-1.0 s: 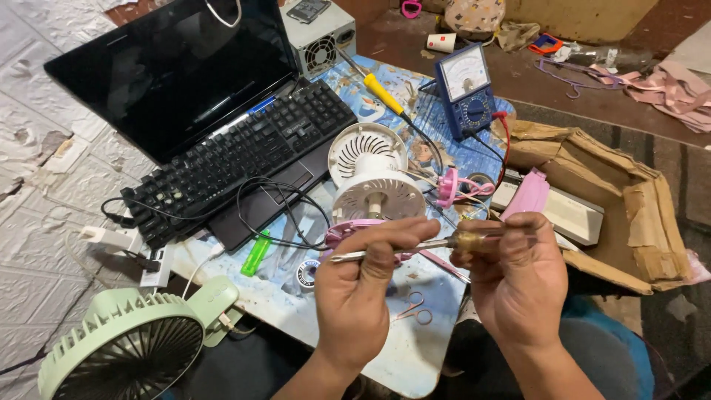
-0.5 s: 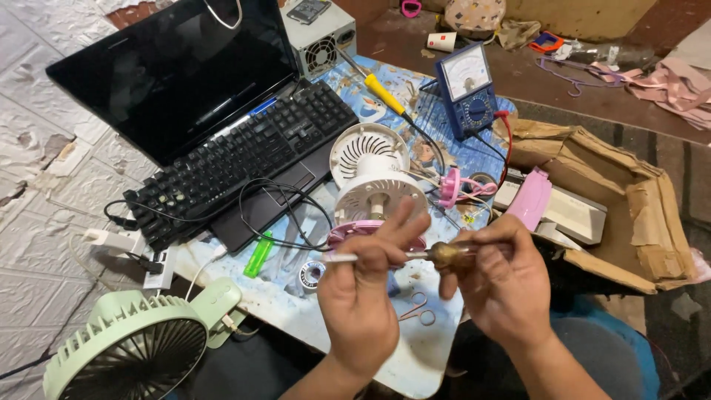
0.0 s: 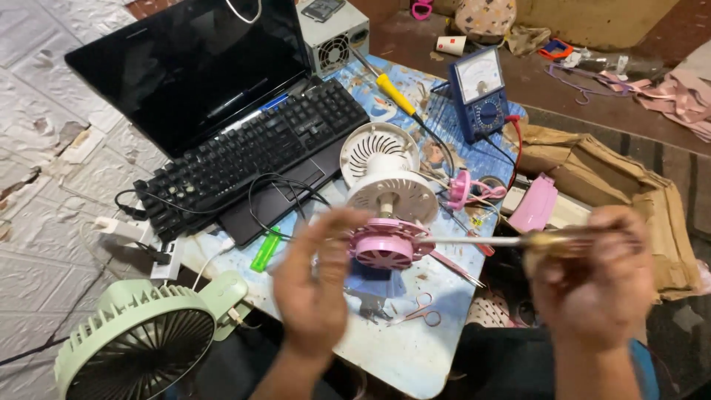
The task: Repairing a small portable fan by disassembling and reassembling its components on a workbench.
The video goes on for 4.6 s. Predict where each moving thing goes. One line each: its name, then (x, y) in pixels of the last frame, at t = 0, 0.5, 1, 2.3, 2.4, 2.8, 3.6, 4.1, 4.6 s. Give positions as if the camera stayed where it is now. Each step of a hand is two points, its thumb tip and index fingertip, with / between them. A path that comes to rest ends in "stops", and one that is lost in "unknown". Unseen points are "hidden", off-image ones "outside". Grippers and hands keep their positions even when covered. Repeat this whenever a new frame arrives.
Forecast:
screwdriver with translucent amber handle: (531, 241) (514, 207) (473, 220) (462, 214) (459, 210) (451, 213) (446, 214) (439, 213) (441, 220)
left hand: (334, 246)/(356, 215) (385, 270)/(381, 232) (388, 280)/(380, 262) (385, 283)/(382, 258) (386, 283)/(382, 257) (392, 279)/(387, 255) (387, 275)/(389, 253) (386, 273)/(386, 253) (383, 279)/(387, 255)
right hand: (603, 240)/(586, 234) (558, 207)/(547, 183) (501, 217)/(502, 204) (485, 217)/(484, 190) (481, 213)/(476, 190) (477, 232)/(472, 184) (484, 233)/(469, 188) (478, 224)/(463, 198) (472, 233)/(466, 200)

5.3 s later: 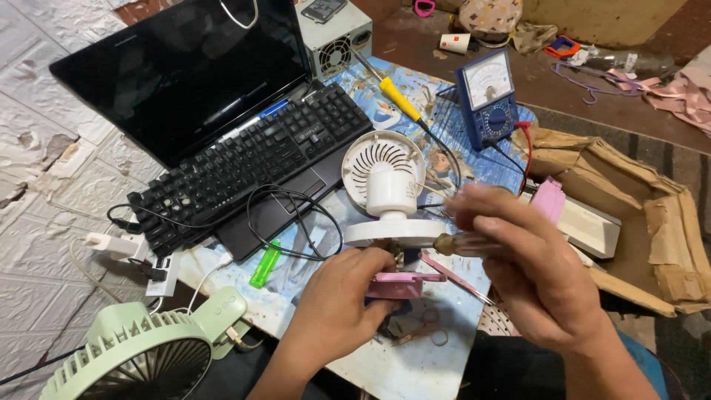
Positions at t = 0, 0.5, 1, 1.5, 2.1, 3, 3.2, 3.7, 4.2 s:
right hand: (498, 259)/(478, 223) (498, 259)/(484, 229) (486, 255)/(482, 234) (474, 257)/(476, 242) (474, 266)/(475, 233) (480, 261)/(481, 237) (474, 262)/(480, 233) (468, 268)/(477, 239) (479, 256)/(483, 242)

